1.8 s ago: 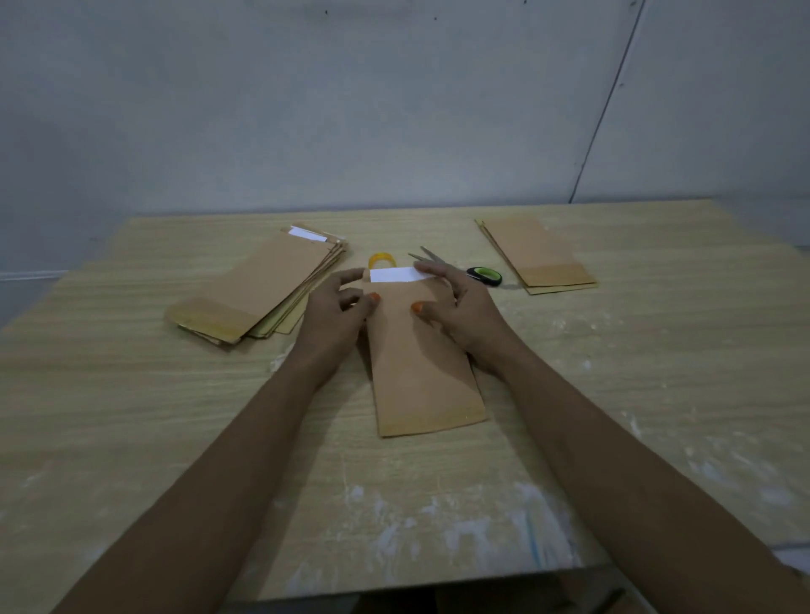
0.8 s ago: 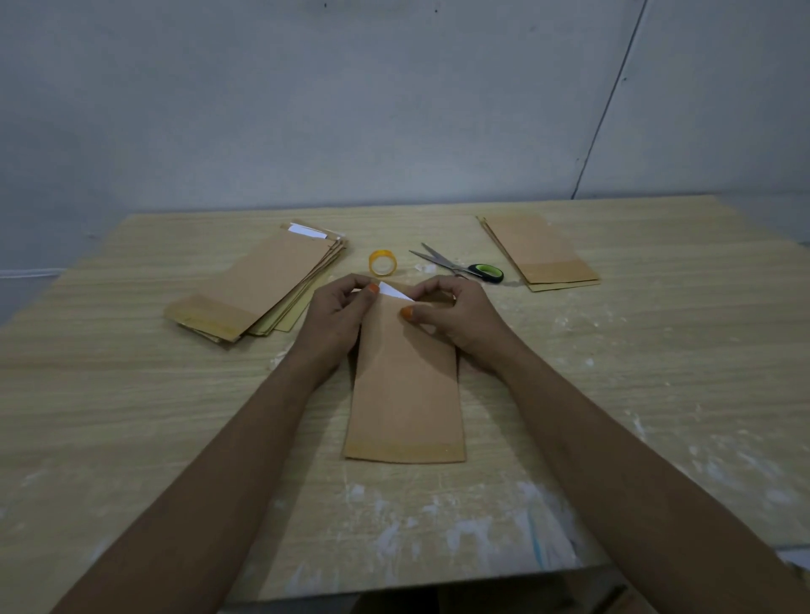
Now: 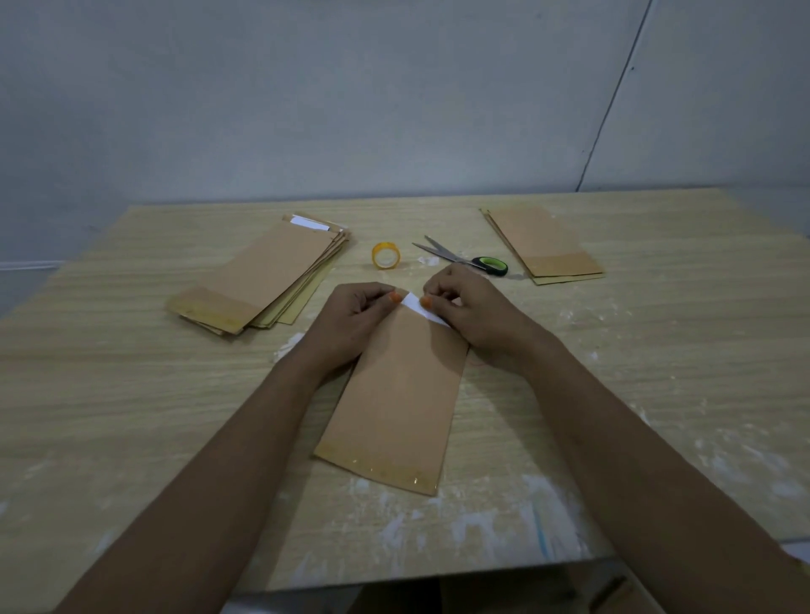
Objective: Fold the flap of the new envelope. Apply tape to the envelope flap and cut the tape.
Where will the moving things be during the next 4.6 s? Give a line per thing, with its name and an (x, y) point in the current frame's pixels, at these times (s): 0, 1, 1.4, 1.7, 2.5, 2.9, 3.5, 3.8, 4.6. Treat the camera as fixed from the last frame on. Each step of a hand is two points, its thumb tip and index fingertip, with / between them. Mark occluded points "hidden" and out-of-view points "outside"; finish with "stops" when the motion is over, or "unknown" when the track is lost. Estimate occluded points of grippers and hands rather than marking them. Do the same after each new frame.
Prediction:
brown paper envelope: (405, 382) (405, 359) (424, 371) (420, 367) (422, 353) stops
yellow tape roll: (386, 256) (386, 256) (386, 256) (386, 256) (386, 256) (387, 251) (415, 269) (420, 273) (423, 279)
left hand: (396, 293)/(412, 299) (369, 289)/(383, 281) (395, 294)/(384, 306) (394, 295)/(377, 293) (375, 271)/(367, 252) (377, 257)/(374, 251) (405, 274)/(406, 274) (411, 282)/(412, 275) (417, 289)/(415, 282)
right hand: (426, 299)/(430, 309) (427, 300)/(427, 286) (436, 288)/(423, 289) (426, 293)/(425, 280) (429, 293)/(429, 284) (427, 295)/(429, 283) (449, 273)/(439, 265) (446, 273)/(434, 263) (435, 271)/(433, 270)

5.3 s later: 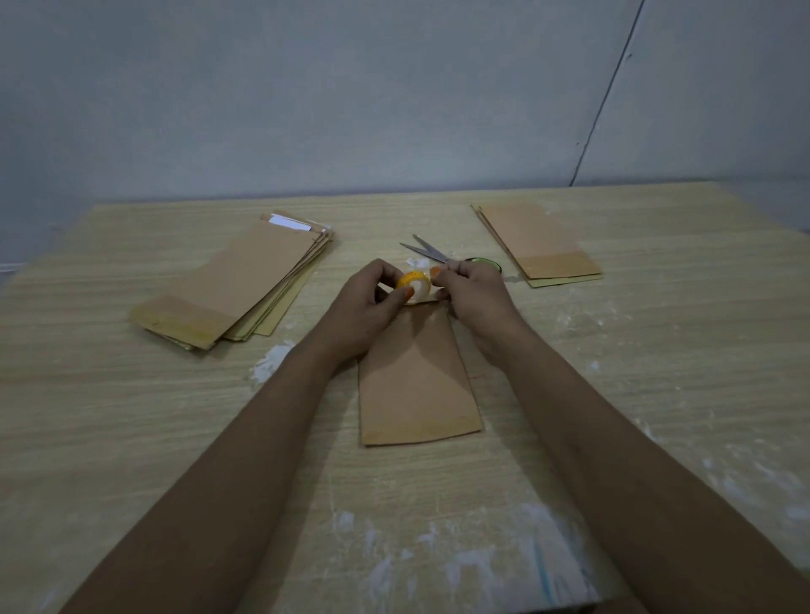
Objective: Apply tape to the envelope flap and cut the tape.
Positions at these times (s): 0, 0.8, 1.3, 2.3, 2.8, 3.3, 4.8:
yellow tape roll: (414, 285) (399, 282) (391, 281) (392, 287) (393, 289) (375, 289) (346, 285)
left hand: (409, 286)/(406, 286) (401, 283)/(397, 284) (393, 281)/(392, 277) (411, 286)/(401, 289) (414, 288)/(404, 294) (397, 293)/(378, 295) (371, 296)/(356, 282)
right hand: (436, 273)/(427, 280) (423, 278)/(443, 256) (443, 289)/(448, 277) (438, 296)/(450, 272) (440, 301)/(431, 277) (417, 312)/(420, 290) (388, 326)/(396, 291)

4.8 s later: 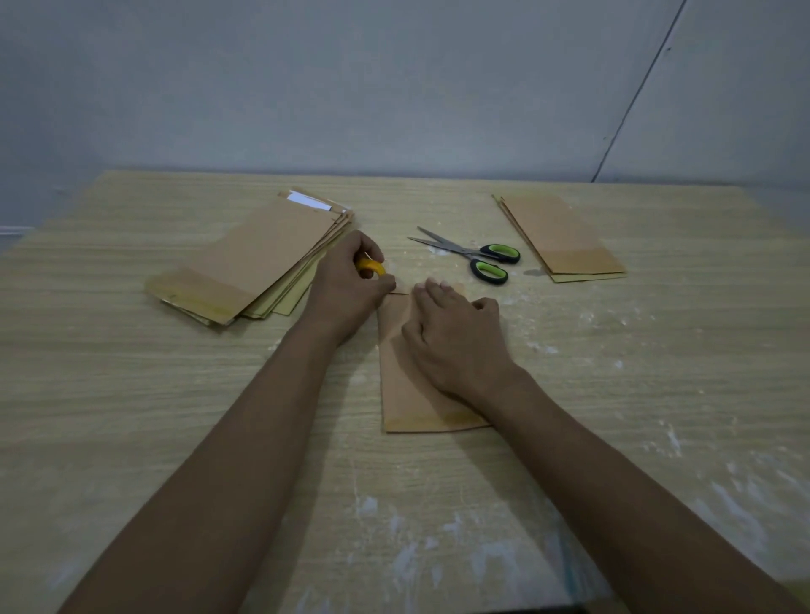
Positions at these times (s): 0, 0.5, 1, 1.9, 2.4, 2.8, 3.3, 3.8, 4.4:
yellow tape roll: (370, 268) (372, 273) (352, 270) (352, 272) (351, 273) (351, 274) (348, 280) stops
green and black scissors: (464, 251) (464, 251) (464, 251) (470, 253) (475, 259) (434, 294) (427, 317) (413, 334) (394, 324)
left hand: (393, 281)/(379, 265) (395, 286)/(380, 271) (371, 271)/(360, 272) (372, 272)/(363, 276) (365, 273)/(357, 272) (367, 271)/(355, 275) (362, 272)/(361, 270) stops
right hand: (410, 313)/(419, 277) (399, 313)/(400, 279) (399, 319)/(400, 278) (484, 267)/(494, 269) (468, 270)/(495, 271) (436, 312)/(472, 302) (424, 337)/(465, 335) (412, 348)/(437, 330) (410, 313)/(416, 316)

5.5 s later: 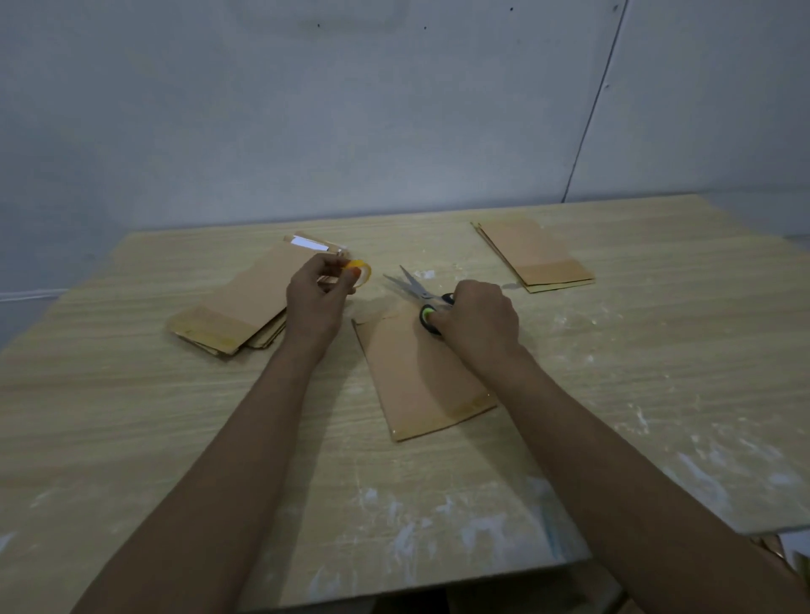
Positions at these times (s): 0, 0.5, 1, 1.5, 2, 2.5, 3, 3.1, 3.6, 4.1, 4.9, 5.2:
brown paper envelope: (418, 370) (418, 370) (418, 370) (418, 370) (418, 370) (418, 370) (418, 370) (418, 370) (409, 352) (412, 339) (415, 380) (426, 368)
yellow tape roll: (357, 272) (401, 272) (400, 274) (391, 276) stops
green and black scissors: (428, 297) (452, 272) (445, 273) stops
left hand: (353, 269)/(349, 264) (397, 268)/(396, 265) (393, 271)/(389, 266) (394, 272)/(389, 268) (393, 271)/(384, 258) (375, 292)/(357, 273) (366, 317)/(365, 315) (366, 317)/(364, 315) (355, 298)/(355, 296) (377, 278)/(358, 271) (407, 309)/(396, 277) (395, 299)/(391, 276)
right hand: (429, 307)/(459, 310) (463, 285)/(466, 288) (443, 286)/(446, 285) (437, 293)/(438, 289) (429, 298)/(429, 293) (390, 328)/(377, 316) (384, 334)/(388, 309) (382, 333)/(388, 311) (404, 317)/(417, 274) (431, 301)/(430, 263) (406, 303)/(418, 271) (425, 293)/(435, 267)

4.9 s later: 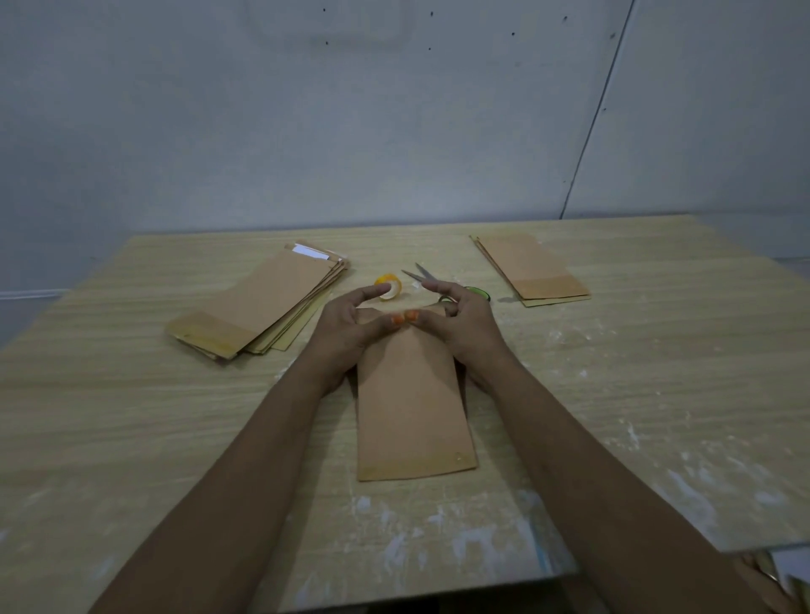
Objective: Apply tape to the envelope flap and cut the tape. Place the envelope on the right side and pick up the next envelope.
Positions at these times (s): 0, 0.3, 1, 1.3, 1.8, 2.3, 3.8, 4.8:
brown paper envelope: (410, 390) (422, 379) (439, 350) (441, 348) (492, 313) (522, 271) (529, 263) (529, 263)
left hand: (405, 319)/(395, 287) (393, 310)/(389, 287) (401, 286)/(393, 274) (404, 285)/(396, 271) (463, 247)/(456, 236) (483, 227)/(476, 231) (434, 293)/(449, 287) (284, 303)/(271, 295)
right hand: (404, 314)/(416, 283) (423, 304)/(433, 279) (470, 275)/(479, 273) (473, 273)/(473, 273) (523, 257)/(521, 253) (484, 305)/(544, 277) (468, 292)/(474, 296) (361, 338)/(360, 333)

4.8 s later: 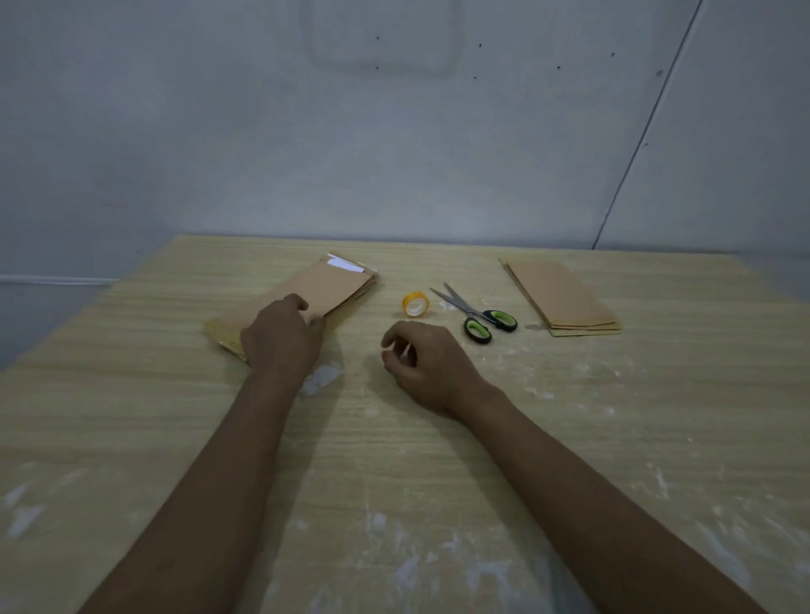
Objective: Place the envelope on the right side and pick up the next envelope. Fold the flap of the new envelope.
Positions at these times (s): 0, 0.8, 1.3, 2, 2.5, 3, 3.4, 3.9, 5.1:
brown paper envelope: (294, 296) (321, 351) (406, 384) (489, 409) (464, 420) (443, 428) (443, 429) (443, 426) (412, 411)
left hand: (315, 312)/(302, 303) (308, 286)/(306, 294) (346, 307)/(346, 305) (448, 314)/(458, 328) (442, 317)/(445, 337) (449, 321)/(462, 339) (451, 322)/(461, 337) (454, 333)/(456, 335) (383, 332)/(386, 325)
right hand: (387, 353)/(386, 348) (361, 328)/(352, 316) (431, 355)/(420, 341) (506, 332)/(503, 310) (487, 344)/(486, 326) (473, 359)/(485, 352) (475, 354)/(486, 357) (474, 350)/(480, 341) (444, 305)/(442, 294)

